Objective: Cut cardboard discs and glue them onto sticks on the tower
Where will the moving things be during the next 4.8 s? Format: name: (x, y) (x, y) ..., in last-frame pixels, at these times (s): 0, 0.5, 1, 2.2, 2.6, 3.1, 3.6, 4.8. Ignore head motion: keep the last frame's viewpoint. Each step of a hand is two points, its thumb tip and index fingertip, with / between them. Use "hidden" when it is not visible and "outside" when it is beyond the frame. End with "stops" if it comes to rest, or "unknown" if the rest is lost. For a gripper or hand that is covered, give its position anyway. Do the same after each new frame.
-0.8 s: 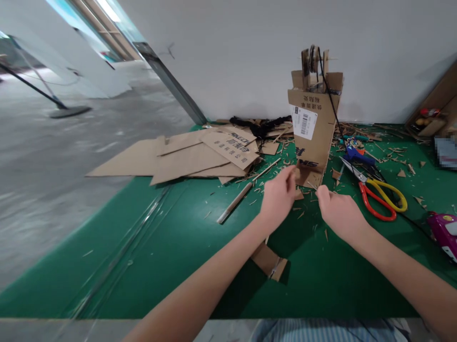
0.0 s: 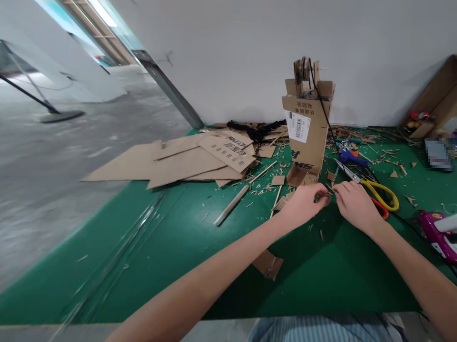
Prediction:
round cardboard disc: (330, 190) (321, 201) (321, 203) (325, 187) (326, 186) (326, 185) (324, 186) (322, 188)
long wooden stick: (274, 207) (274, 207) (269, 220) (319, 194) (319, 195) (319, 194) (318, 194) (315, 194)
left hand: (326, 197)/(328, 199) (306, 183)/(305, 187) (279, 191)/(273, 199) (313, 199)/(319, 196) (313, 200)/(319, 198) (313, 198)/(320, 196) (309, 201)/(315, 196) (309, 198)/(313, 201)
right hand: (337, 194)/(333, 193) (321, 207)/(319, 196) (319, 211)/(318, 196) (328, 185)/(321, 188) (329, 185)/(323, 189) (329, 188)/(321, 188) (327, 191)/(319, 191) (324, 191)/(319, 191)

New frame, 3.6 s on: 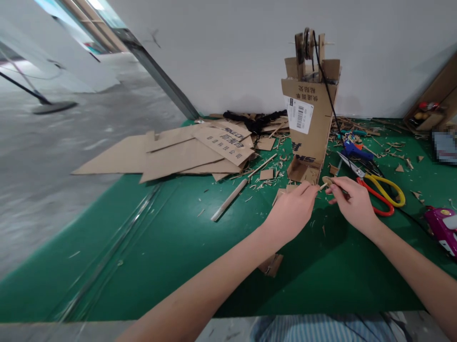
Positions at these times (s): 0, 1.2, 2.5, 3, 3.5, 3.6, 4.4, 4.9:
round cardboard disc: (327, 181) (325, 183) (323, 181) (320, 188) (320, 192) (319, 193) (320, 190) (323, 194)
long wooden stick: (321, 188) (318, 188) (320, 188) (284, 201) (288, 201) (289, 199) (278, 193) (273, 189)
left hand: (312, 195)/(317, 190) (311, 193)/(316, 196) (315, 192)/(318, 199) (312, 194)/(314, 200) (318, 193)/(310, 205) (317, 195)/(306, 206) (314, 191)/(308, 203) (313, 194)/(311, 195)
right hand: (331, 185)/(322, 185) (328, 186)/(322, 186) (331, 190)/(320, 183) (325, 197)/(319, 189) (323, 203)/(319, 194) (323, 204)/(318, 195) (326, 206)/(326, 191) (322, 204)/(317, 183)

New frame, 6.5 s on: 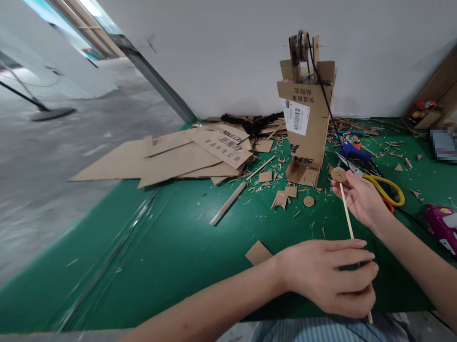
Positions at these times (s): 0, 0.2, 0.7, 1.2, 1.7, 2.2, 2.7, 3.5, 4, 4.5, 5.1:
round cardboard disc: (339, 175) (338, 177) (338, 178) (337, 178) (337, 179) (341, 177) (342, 176) (332, 194) (341, 197) stops
long wooden stick: (355, 247) (351, 243) (350, 245) (349, 247) (347, 247) (347, 252) (341, 246) (325, 245) stops
shorter thin wooden stick: (261, 168) (261, 168) (261, 168) (261, 168) (261, 168) (261, 168) (261, 168) (262, 166) (259, 157) (248, 146) (287, 182)
left hand: (373, 314)/(367, 292) (370, 299)/(362, 285) (362, 282)/(359, 286) (359, 278)/(359, 287) (359, 281)/(354, 287) (353, 275)/(358, 284) (338, 260)/(357, 271) (257, 167)/(257, 164) (252, 164)/(252, 163) (257, 157)/(258, 153) (285, 186)/(285, 191)
right hand: (344, 170)/(341, 173) (342, 171)/(339, 176) (341, 173)/(337, 177) (338, 178)/(338, 180) (338, 180)/(337, 181) (341, 180)/(338, 176) (343, 179)/(339, 176) (336, 193)/(328, 192) (367, 192)/(352, 181) (361, 181)/(350, 178) (383, 170)/(377, 166)

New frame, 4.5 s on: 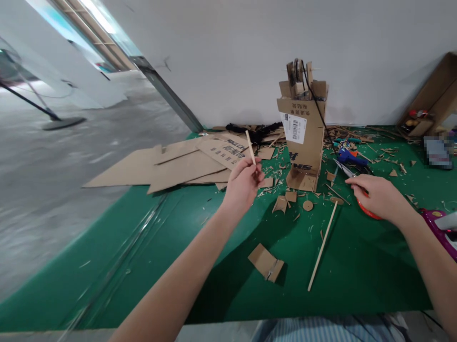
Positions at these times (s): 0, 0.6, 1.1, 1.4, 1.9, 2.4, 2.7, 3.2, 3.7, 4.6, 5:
shorter thin wooden stick: (252, 155) (288, 188) (292, 198) (293, 199) (293, 200) (289, 188) (329, 165) (344, 171) (293, 174) (294, 178) (293, 180)
teal-handled cutting pliers: (354, 142) (354, 142) (354, 142) (351, 140) (356, 122) (354, 121) (351, 120) (340, 168) (332, 200) (310, 202) (306, 203)
left hand: (260, 164)/(261, 161) (286, 191)/(286, 195) (290, 201)/(291, 202) (290, 203)/(290, 205) (291, 202)/(290, 206) (298, 194)/(301, 198) (344, 168)/(349, 185) (350, 190)/(339, 200) (286, 179)/(290, 185) (288, 181)/(290, 180) (289, 183)/(287, 184)
right hand: (357, 186)/(347, 184) (378, 175)/(373, 171) (364, 140)/(361, 135) (355, 142)/(354, 140) (374, 112)/(380, 114) unknown

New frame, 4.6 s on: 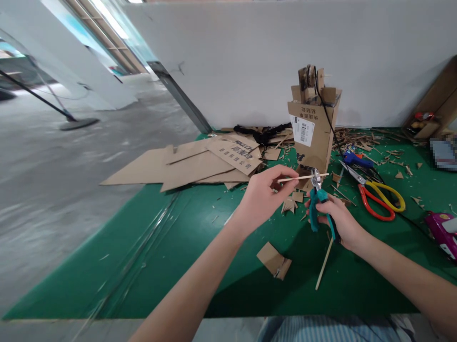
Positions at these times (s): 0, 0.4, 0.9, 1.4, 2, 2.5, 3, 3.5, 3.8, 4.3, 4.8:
teal-handled cutting pliers: (319, 201) (316, 202) (317, 203) (309, 205) (304, 200) (308, 198) (307, 202) (308, 199) (307, 200) stops
left hand: (296, 181)/(298, 180) (297, 183)/(296, 184) (292, 188)/(294, 181) (290, 191)/(292, 185) (290, 182)/(291, 178) (295, 178)/(294, 178) (292, 182)/(289, 183) (291, 180)/(298, 178) (290, 183)/(299, 178) (281, 191)/(296, 186) (287, 187)/(292, 187)
right hand: (314, 206)/(307, 198) (312, 210)/(305, 206) (310, 207)/(307, 205) (298, 210)/(296, 207) (294, 204)/(293, 201) (296, 195)/(296, 205) (292, 198)/(296, 211) (297, 197)/(293, 198) (293, 198)/(294, 207) (289, 202)/(298, 210) (293, 198)/(292, 210)

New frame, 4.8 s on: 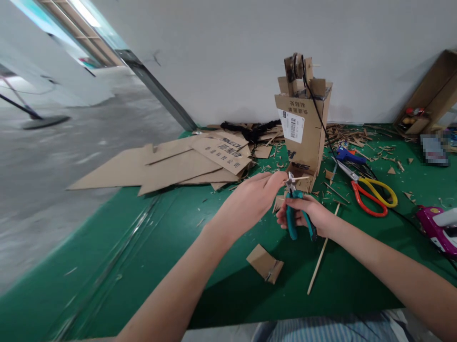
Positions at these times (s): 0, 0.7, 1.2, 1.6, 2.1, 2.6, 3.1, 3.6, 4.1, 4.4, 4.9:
shorter thin wooden stick: (291, 180) (296, 180) (297, 177) (298, 177) (300, 176) (299, 176) (302, 178) (302, 181) (315, 173) (313, 177) (285, 175)
teal-handled cutting pliers: (296, 202) (296, 203) (296, 201) (295, 202) (297, 201) (296, 201) (294, 201) (293, 203) (303, 193) (302, 196) (294, 209)
right hand: (282, 198)/(282, 211) (276, 199)/(288, 215) (280, 201)/(285, 210) (281, 204)/(282, 205) (281, 199)/(283, 207) (281, 198)/(283, 208) (278, 195)/(285, 212) (278, 198)/(287, 217) (288, 196)/(299, 204) (290, 199)/(302, 199) (287, 217)/(297, 203)

